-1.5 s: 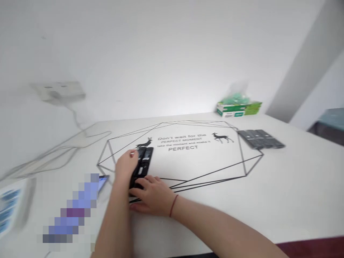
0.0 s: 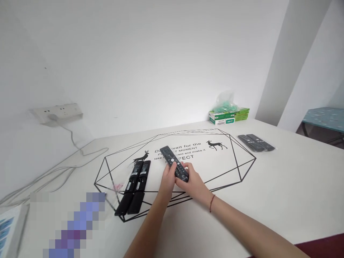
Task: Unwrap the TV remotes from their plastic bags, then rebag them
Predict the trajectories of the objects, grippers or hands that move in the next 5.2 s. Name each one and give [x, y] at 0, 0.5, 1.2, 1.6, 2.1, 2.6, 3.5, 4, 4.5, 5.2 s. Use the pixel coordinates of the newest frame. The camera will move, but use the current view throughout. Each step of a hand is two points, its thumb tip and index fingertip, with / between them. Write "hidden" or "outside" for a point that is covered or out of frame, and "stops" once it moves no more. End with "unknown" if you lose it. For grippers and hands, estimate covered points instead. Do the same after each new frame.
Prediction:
black TV remote: [174, 163] [147, 162] [150, 184] [157, 178] [158, 176] [166, 169] [167, 167] [167, 166] [159, 167] [164, 170]
clear plastic bag: [174, 163] [148, 165] [120, 162] [113, 167] [113, 189] [116, 188] stops
left hand: [176, 161]/[179, 159] [145, 158]/[156, 158] [105, 154]/[108, 146] [111, 167]/[107, 164] [118, 177]/[116, 180] [153, 161]/[166, 167] [161, 159]/[172, 161] [167, 163]/[170, 164] [158, 160]/[159, 159] [164, 173]/[165, 171]
right hand: [176, 179]/[180, 170] [154, 185]/[161, 189] [153, 196]/[159, 198] [157, 190]/[161, 194] [158, 186]/[162, 190] [174, 167]/[165, 181] [166, 172]/[163, 176] [166, 172]/[164, 177] [165, 175]/[167, 180] [167, 180]/[169, 178]

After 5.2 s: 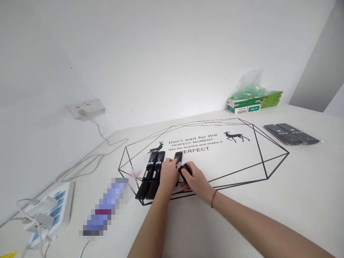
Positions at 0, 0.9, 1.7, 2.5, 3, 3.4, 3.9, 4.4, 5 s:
black TV remote: [177, 161] [168, 157] [166, 166] stops
black TV remote: [282, 134] [282, 134] [282, 134] [282, 134] [279, 131] [271, 135] [199, 141] [184, 140] [184, 159]
clear plastic bag: [282, 134] [282, 134] [282, 134] [282, 134] [279, 131] [271, 135] [199, 141] [185, 143] [157, 136]
black battery cover: [186, 171] [191, 182] [165, 192] [162, 188] stops
left hand: [177, 164]/[178, 161] [170, 163]/[170, 160] [156, 157]/[159, 155] [204, 171]/[207, 167] [216, 161]/[215, 155] [215, 164]/[216, 157] [203, 145]/[206, 143] [184, 141]/[188, 141] [159, 136]/[157, 132]
right hand: [180, 171]/[182, 169] [193, 192]/[184, 179] [170, 205]/[165, 189] [217, 153]/[215, 157] [278, 139]/[286, 134] [268, 140]/[282, 138] [205, 157]/[207, 145] [192, 157]/[196, 160] [190, 174]/[194, 174]

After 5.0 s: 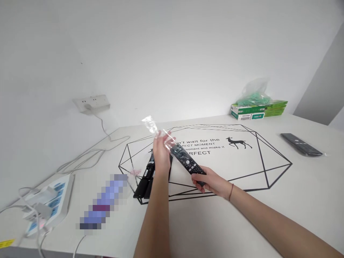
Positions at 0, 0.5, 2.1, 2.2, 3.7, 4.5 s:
black TV remote: [187, 161] [191, 163] [201, 156] [200, 156] [196, 158] [180, 155]
clear plastic bag: [161, 135] [128, 173] [133, 175] stops
left hand: [163, 136]/[161, 132] [132, 159]/[127, 154] [192, 149]/[208, 153] [191, 149]/[208, 154] [193, 148]/[200, 153] [179, 148]/[181, 150]
right hand: [191, 177]/[195, 176] [191, 173]/[194, 174] [203, 158]/[199, 168] [203, 157]/[199, 168] [196, 163]/[193, 170] [194, 166]/[193, 169]

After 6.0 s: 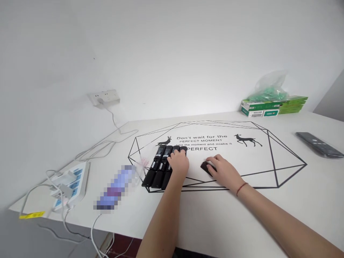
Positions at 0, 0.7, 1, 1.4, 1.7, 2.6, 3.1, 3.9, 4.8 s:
black TV remote: [182, 153] [178, 162] [175, 163] [177, 162] [188, 157] stops
black TV remote: [319, 145] [319, 145] [319, 145] [319, 145] [319, 145] [324, 145] [276, 143] [189, 141] [198, 160]
clear plastic bag: [320, 145] [320, 145] [320, 145] [320, 145] [320, 145] [325, 144] [278, 144] [189, 143] [190, 135]
black battery cover: [208, 168] [183, 189] [176, 186] [177, 184] [181, 181] stops
left hand: [185, 158]/[185, 154] [183, 159]/[187, 153] [183, 158]/[189, 153] [182, 158]/[189, 152] [182, 156]/[190, 151] [200, 157]/[202, 154] [206, 159]/[208, 156] [191, 140]/[194, 140] [191, 137]/[195, 135]
right hand: [210, 165]/[207, 163] [189, 199]/[184, 188] [185, 196]/[178, 183] [182, 191]/[177, 180] [188, 180]/[187, 176] [312, 148]/[329, 150] unknown

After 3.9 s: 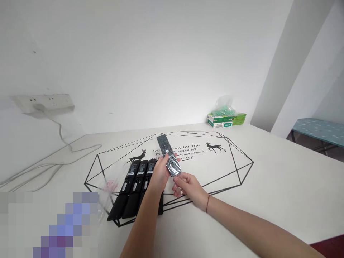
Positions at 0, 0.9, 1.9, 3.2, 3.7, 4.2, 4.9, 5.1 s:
black TV remote: [169, 155] [181, 173] [181, 178] [187, 167] [187, 169] [183, 172] stops
clear plastic bag: [170, 158] [172, 148] [112, 184] [114, 197] stops
left hand: [170, 153]/[173, 153] [170, 151]/[173, 148] [109, 167]/[100, 161] [177, 159]/[185, 164] [177, 162]/[177, 157] unknown
right hand: [174, 177]/[176, 182] [175, 188]/[173, 186] [175, 192]/[178, 195] [186, 164]/[178, 178] [186, 166]/[179, 182] [180, 175]/[173, 177] [178, 179]/[174, 190] [179, 180]/[174, 190]

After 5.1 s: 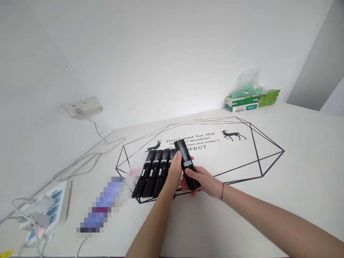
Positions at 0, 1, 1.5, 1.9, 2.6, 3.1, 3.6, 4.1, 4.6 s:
black TV remote: [187, 163] [186, 159] [185, 160] [186, 161] [182, 159] [181, 159] [181, 164] stops
black battery cover: hidden [192, 175] [197, 180] [195, 182] [195, 178] [199, 185] [188, 190] [182, 188] [181, 188]
left hand: [179, 150]/[189, 156] [186, 153]/[186, 151] [183, 157]/[179, 152] [186, 162]/[186, 159] [183, 166]/[183, 160] [184, 165]/[186, 159] [173, 155]/[178, 154] [178, 160]/[182, 156] [181, 162]/[183, 158]
right hand: [185, 169]/[183, 178] [186, 165]/[185, 169] [188, 171]/[188, 165] [188, 172]/[187, 166] [194, 180]/[190, 172] [196, 181]/[195, 178] [193, 199]/[187, 192] [185, 198]/[180, 190] [185, 197]/[179, 189]

